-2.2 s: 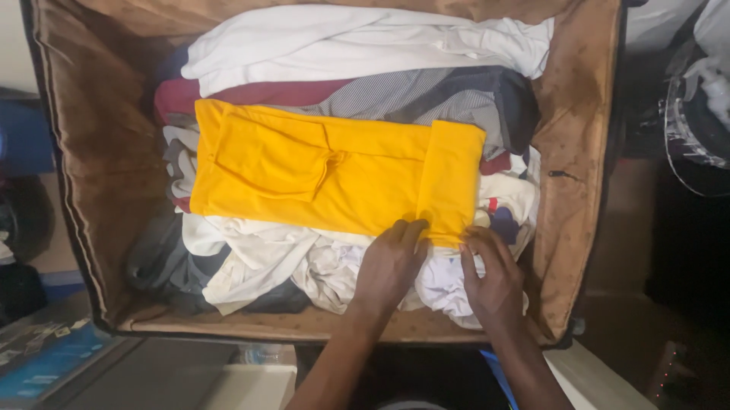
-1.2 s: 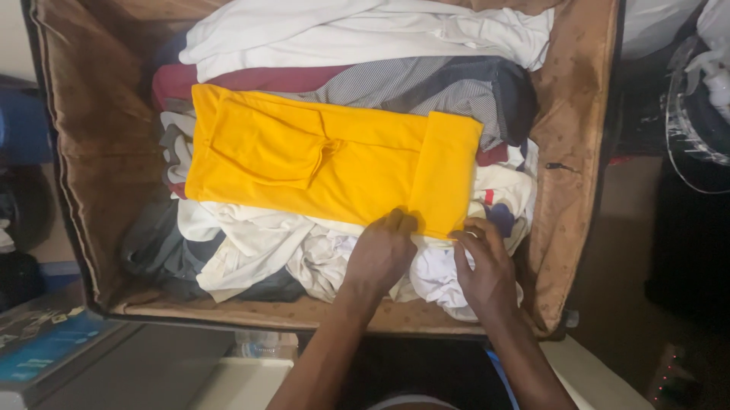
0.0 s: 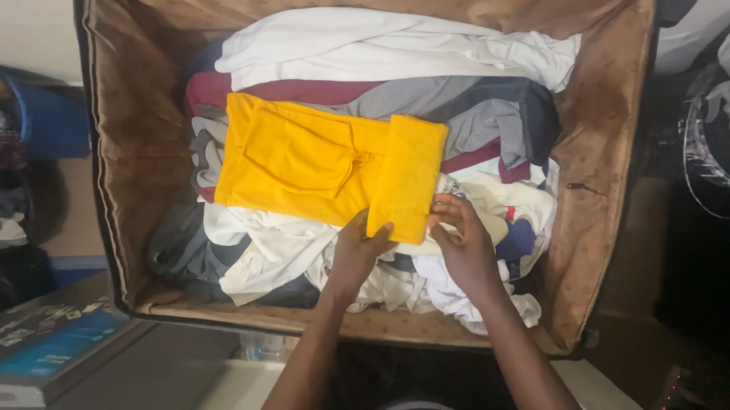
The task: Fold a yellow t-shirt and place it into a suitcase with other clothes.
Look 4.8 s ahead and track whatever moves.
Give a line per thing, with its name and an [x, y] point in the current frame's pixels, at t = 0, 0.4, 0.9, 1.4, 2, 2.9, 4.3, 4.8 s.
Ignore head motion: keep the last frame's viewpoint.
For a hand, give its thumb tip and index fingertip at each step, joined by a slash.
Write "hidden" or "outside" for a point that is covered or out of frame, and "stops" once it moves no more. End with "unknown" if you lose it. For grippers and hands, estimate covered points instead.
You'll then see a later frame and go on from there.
yellow t-shirt: [333, 167] [337, 167] [342, 172] [346, 174] [319, 163] [381, 184] [360, 166] [357, 166]
left hand: [388, 224]/[389, 210] [387, 224]/[373, 205] [322, 220]/[326, 187] [327, 225]/[331, 192] [346, 210]/[336, 176] [272, 207]/[266, 185] [268, 206]/[259, 189] [265, 205]/[258, 201]
right hand: [432, 225]/[437, 199] [423, 205]/[426, 195] [422, 203]/[426, 191] [415, 205]/[427, 198] [376, 202]/[379, 187] [464, 231]/[481, 213] [291, 124]/[305, 97] [298, 92]/[295, 89]

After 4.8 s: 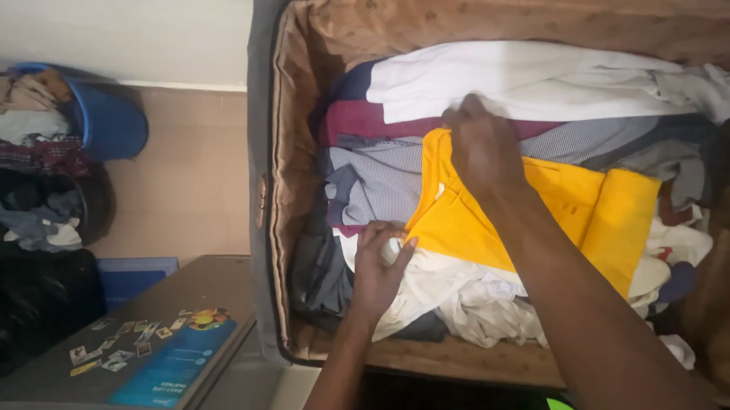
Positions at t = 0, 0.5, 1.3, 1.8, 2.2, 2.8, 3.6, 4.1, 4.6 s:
yellow t-shirt: [534, 211] [530, 212] [528, 218] [532, 211] [531, 213] [530, 205] [530, 213] [527, 218] [514, 217]
left hand: [413, 244]/[403, 238] [414, 245]/[407, 233] [413, 241]/[404, 231] [405, 229]/[402, 211] [447, 143]/[437, 114] [431, 129]/[421, 126] [414, 252]/[428, 197] [421, 249]/[425, 213] [426, 266]/[460, 233]
right hand: [457, 124]/[452, 121] [457, 135]/[455, 123] [500, 172]/[482, 148] [572, 190]/[563, 168] [565, 171]/[563, 161] [557, 166]/[567, 147] [516, 273]/[518, 263] [565, 279]/[573, 271] [597, 264]/[612, 252]

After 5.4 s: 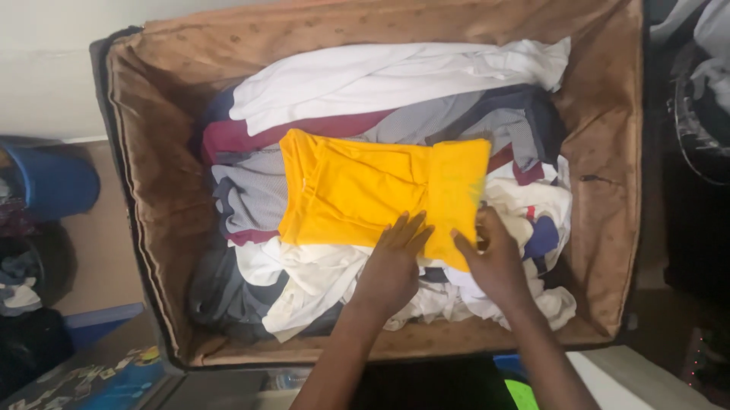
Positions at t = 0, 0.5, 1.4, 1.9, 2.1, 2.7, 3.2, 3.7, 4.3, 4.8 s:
yellow t-shirt: [386, 194] [363, 189] [361, 189] [375, 196] [399, 202] [402, 204] [404, 203] [395, 197] [371, 190] [354, 191]
left hand: [407, 264]/[431, 228] [414, 244]/[400, 211] [381, 242]/[366, 215] [324, 248]/[316, 222] [319, 248]/[308, 224] [326, 246]/[315, 237] [330, 245]/[335, 210] [397, 262]/[398, 221] [372, 225]/[362, 201] [324, 220]/[323, 203]
right hand: [455, 234]/[466, 223] [418, 256]/[419, 221] [408, 214]/[414, 203] [427, 217]/[428, 204] [451, 222]/[457, 210] [454, 227]/[452, 212] [447, 223]/[447, 208] [425, 222]/[443, 216] [388, 237]/[399, 206] [394, 219]/[391, 207]

